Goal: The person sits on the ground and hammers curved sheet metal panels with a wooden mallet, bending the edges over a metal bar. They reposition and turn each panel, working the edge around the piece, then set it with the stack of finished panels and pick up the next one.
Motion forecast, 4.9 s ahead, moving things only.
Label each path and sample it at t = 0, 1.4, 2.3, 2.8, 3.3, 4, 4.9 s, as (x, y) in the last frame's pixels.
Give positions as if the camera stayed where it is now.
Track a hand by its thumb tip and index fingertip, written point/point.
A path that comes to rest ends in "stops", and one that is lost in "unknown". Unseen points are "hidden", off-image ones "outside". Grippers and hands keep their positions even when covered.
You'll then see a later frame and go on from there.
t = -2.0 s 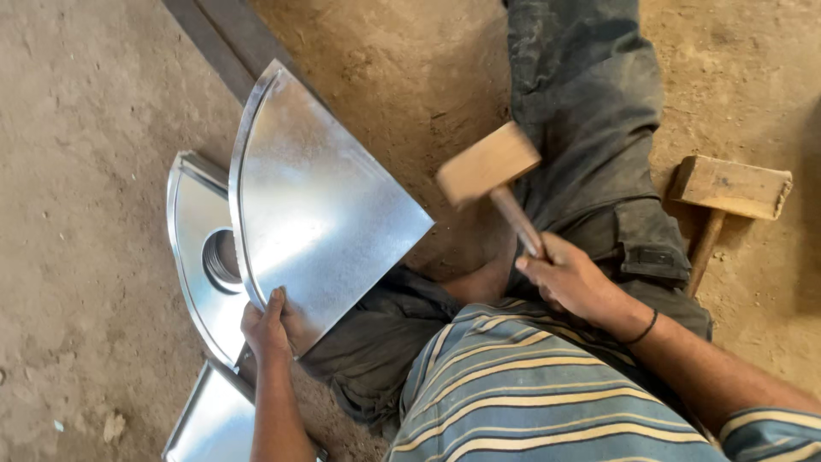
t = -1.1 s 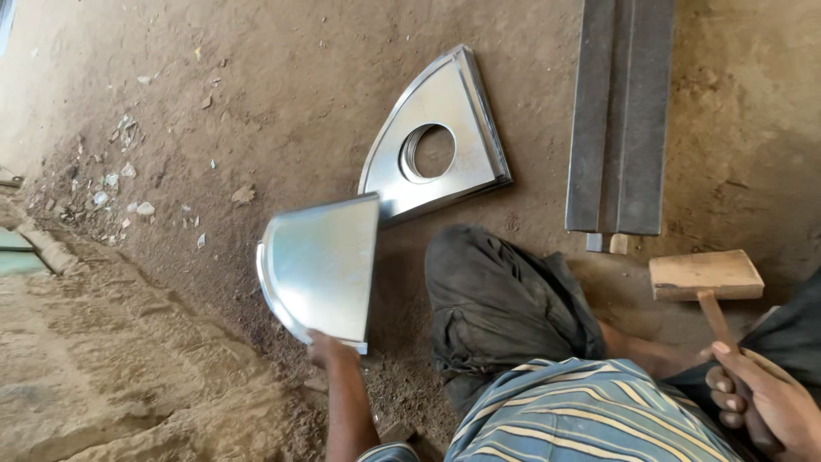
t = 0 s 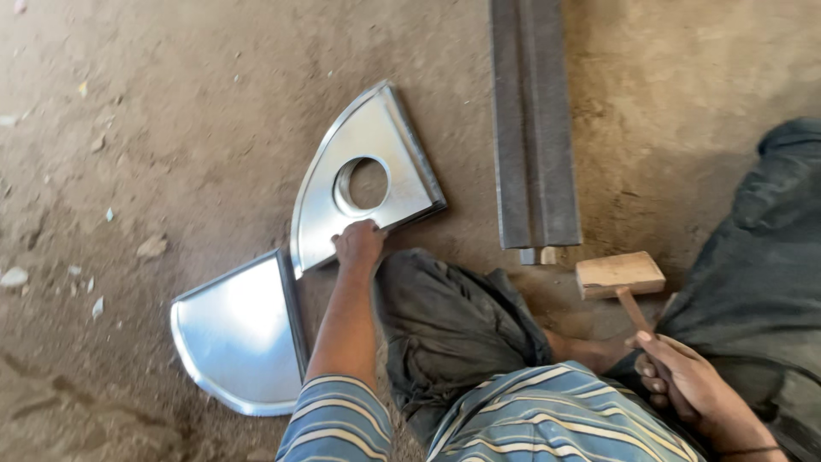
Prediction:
wooden mallet with slim handle: (622, 287) (615, 290) (705, 193) outside (623, 56) (606, 159) (675, 224)
quarter-circle metal panel with round hole: (363, 182) (461, 216) (479, 160) (517, 148) (526, 145) (512, 127) (505, 119)
left hand: (384, 234)/(375, 232) (377, 276)/(361, 272) (460, 147)/(490, 162) (510, 137)/(527, 147) (521, 132)/(534, 150) (499, 119)/(517, 133) (491, 111)/(512, 118)
right hand: (647, 336)/(632, 348) (635, 335)/(626, 348) (655, 304)/(651, 309) (655, 105)/(638, 121) (659, 158)/(629, 178) (640, 251)/(629, 269) (653, 316)/(659, 319)

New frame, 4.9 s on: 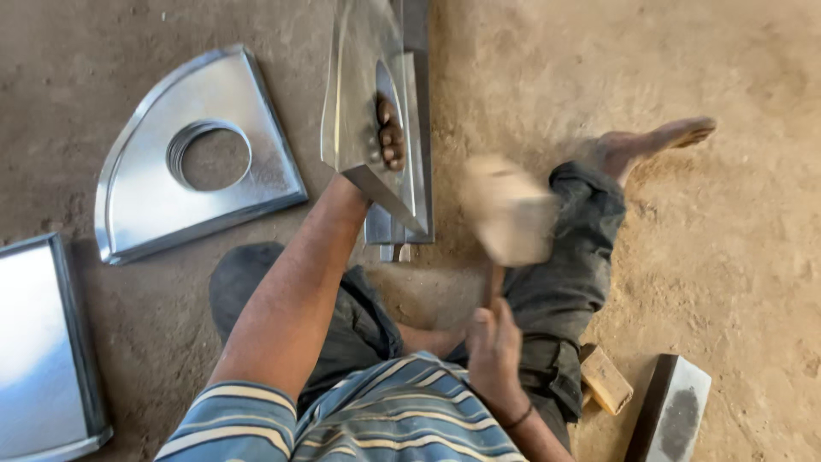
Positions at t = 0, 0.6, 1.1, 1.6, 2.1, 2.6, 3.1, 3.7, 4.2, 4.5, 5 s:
wooden mallet with slim handle: (505, 228) (544, 174) (455, 129) (474, 90) (483, 128) (446, 215) (495, 244) (471, 235) (575, 69) (608, 0) (548, 118)
quarter-circle metal panel with round hole: (378, 115) (387, 156) (395, 206) (391, 215) (388, 161) (382, 120) (403, 55) (389, 111) (388, 110) (389, 101) (388, 92)
left hand: (364, 105)/(384, 116) (374, 169)/(396, 172) (374, 208)/(398, 220) (370, 216)/(397, 221) (358, 175)/(390, 175) (360, 109)/(386, 131) (324, 79)/(387, 65) (386, 140)/(393, 121) (384, 111)/(398, 117) (390, 107)/(393, 124) (391, 90)/(390, 103)
right hand: (488, 303)/(491, 306) (487, 266)/(477, 278) (465, 215)/(456, 229) (460, 187)/(453, 205) (469, 240)/(464, 259) (464, 295)/(462, 308) (478, 328)/(475, 336) (466, 322)/(465, 334) (485, 182)/(471, 193) (496, 175)/(479, 187) (490, 220)/(478, 230)

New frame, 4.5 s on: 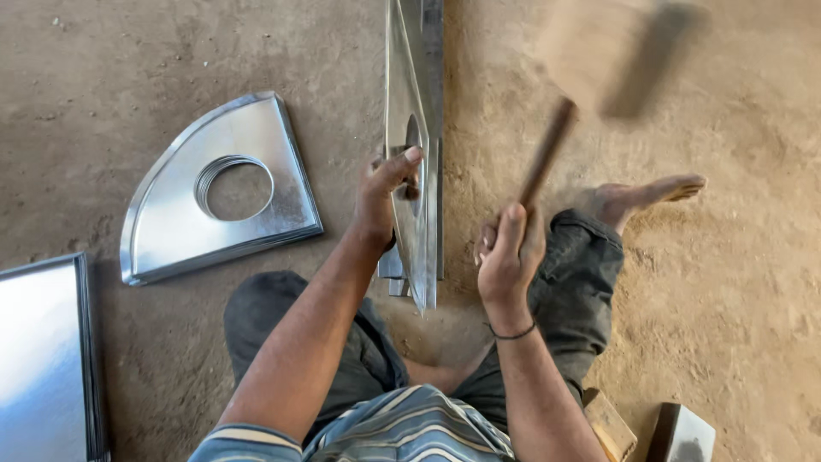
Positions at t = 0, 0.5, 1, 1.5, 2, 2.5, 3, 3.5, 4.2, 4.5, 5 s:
wooden mallet with slim handle: (603, 74) (552, 169) (480, 190) (600, 226) (461, 258) (514, 263) (478, 204) (484, 179) (454, 168) (458, 186) (499, 203)
quarter-circle metal panel with round hole: (412, 148) (410, 141) (412, 126) (411, 131) (414, 131) (417, 134) (424, 151) (426, 164) (431, 175) (432, 165) (426, 151)
left hand: (413, 153)/(413, 168) (414, 139)/(411, 150) (409, 120)/(409, 136) (403, 107)/(412, 122) (410, 99)/(413, 110) (418, 95)/(417, 105) (435, 142)/(420, 126) (435, 176)/(427, 170) (439, 195)/(434, 187) (448, 182)/(436, 159) (437, 126)/(405, 118)
right hand: (504, 217)/(487, 227) (498, 258)/(486, 268) (481, 282)/(471, 299) (520, 327)/(503, 338) (486, 345)/(478, 353) (491, 346)/(478, 357) (480, 297)/(469, 316) (474, 260)/(465, 276) (460, 238)/(460, 252) (464, 261)/(461, 270) (481, 295)/(477, 312)

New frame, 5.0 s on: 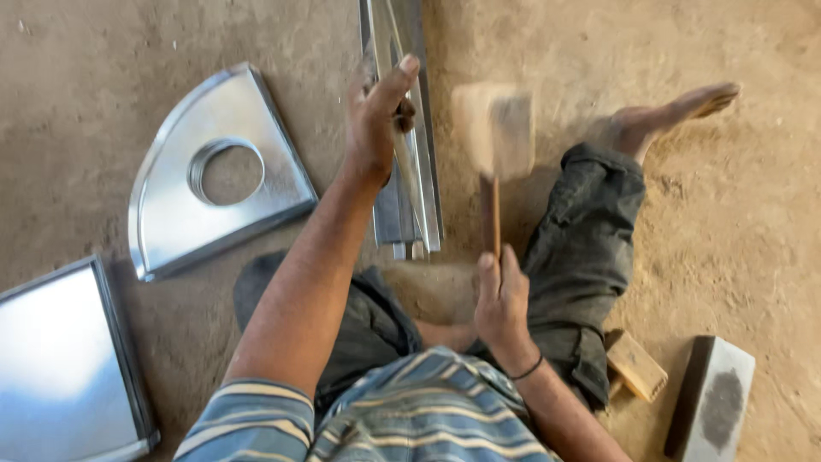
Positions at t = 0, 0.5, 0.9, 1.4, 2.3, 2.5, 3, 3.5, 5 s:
wooden mallet with slim handle: (493, 149) (473, 194) (479, 225) (532, 217) (526, 167) (496, 179) (479, 194) (503, 178) (518, 167)
quarter-circle metal panel with round hole: (403, 103) (403, 87) (403, 89) (355, 233) (352, 219) (349, 214) (349, 208) (351, 194) (345, 189)
left hand: (407, 72)/(377, 69) (404, 41)/(397, 36) (398, 38)/(397, 40) (268, 223)/(263, 214) (281, 207)/(270, 205) (280, 204)/(270, 205) (271, 201)/(263, 200) (268, 206)/(298, 185) (283, 201)/(268, 196)
right hand: (483, 250)/(482, 268) (486, 295)/(481, 314) (489, 309)/(486, 324) (503, 293)/(508, 304) (483, 233)/(491, 240) (475, 249)/(483, 256) (475, 268)/(487, 278) (508, 273)/(497, 268) (487, 242)/(495, 251)

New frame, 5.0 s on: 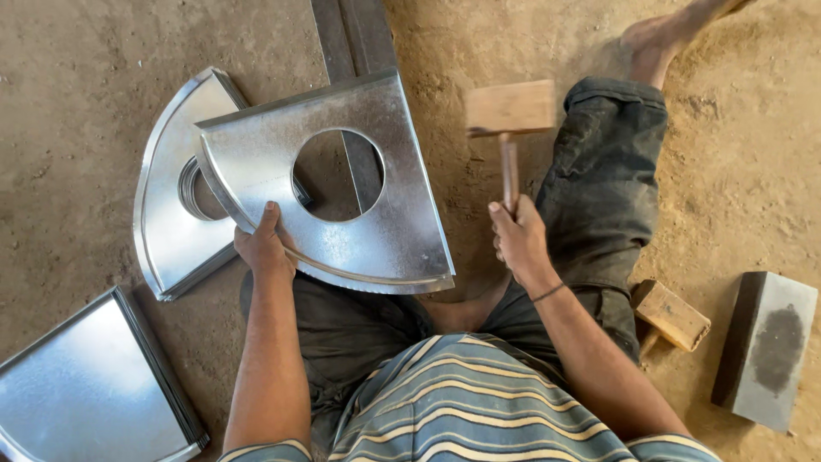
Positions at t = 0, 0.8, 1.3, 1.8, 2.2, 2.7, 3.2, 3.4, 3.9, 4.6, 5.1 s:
wooden mallet with slim handle: (509, 123) (514, 216) (508, 238) (543, 223) (616, 188) (504, 224) (554, 201) (493, 221) (525, 176) (481, 125) (459, 120)
quarter-circle metal panel with round hole: (333, 180) (329, 172) (330, 171) (357, 169) (325, 184) (338, 184) (339, 190) (339, 192) (355, 211) (356, 223) (357, 224)
left hand: (273, 204)/(258, 201) (266, 203)/(256, 201) (264, 201)/(256, 198) (310, 235)/(305, 226) (258, 224)/(247, 241) (261, 212)/(245, 233) (260, 211)/(245, 229) (261, 212)/(243, 235) (272, 230)/(251, 259) (277, 239)/(255, 267) (270, 240)/(257, 265)
right hand: (488, 212)/(498, 219) (518, 303)/(533, 308) (515, 333)/(527, 337) (527, 312)/(534, 319) (565, 272)/(572, 279) (517, 310)/(531, 313) (517, 303)/(534, 311) (503, 305)/(522, 305) (507, 269)/(523, 274) (473, 209)/(489, 215) (465, 205)/(479, 206)

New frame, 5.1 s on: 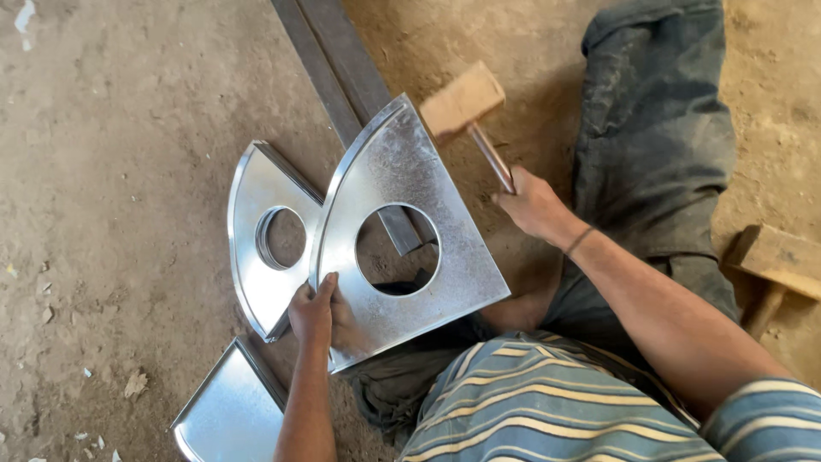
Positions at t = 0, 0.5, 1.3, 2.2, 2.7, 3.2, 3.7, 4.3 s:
wooden mallet with slim handle: (467, 114) (530, 178) (538, 173) (517, 188) (511, 189) (510, 188) (513, 187) (567, 139)
quarter-circle metal panel with round hole: (395, 245) (226, 376) (228, 425) stops
quarter-circle metal panel with round hole: (278, 239) (278, 239) (278, 239) (273, 237) (308, 232) (356, 223) (325, 230) (310, 221)
left hand: (329, 277)/(325, 301) (284, 416)/(288, 420) (275, 385)/(253, 410) (313, 270)/(294, 261) (385, 287)/(339, 257) (380, 265)/(340, 244) (289, 305)/(280, 281) (302, 231)/(325, 232)
right hand: (497, 198)/(514, 193) (553, 241)/(571, 247) (553, 233)/(576, 230) (522, 246)/(547, 249) (517, 241)/(538, 242) (516, 241)/(538, 244) (521, 238)/(538, 240) (528, 218)/(533, 226)

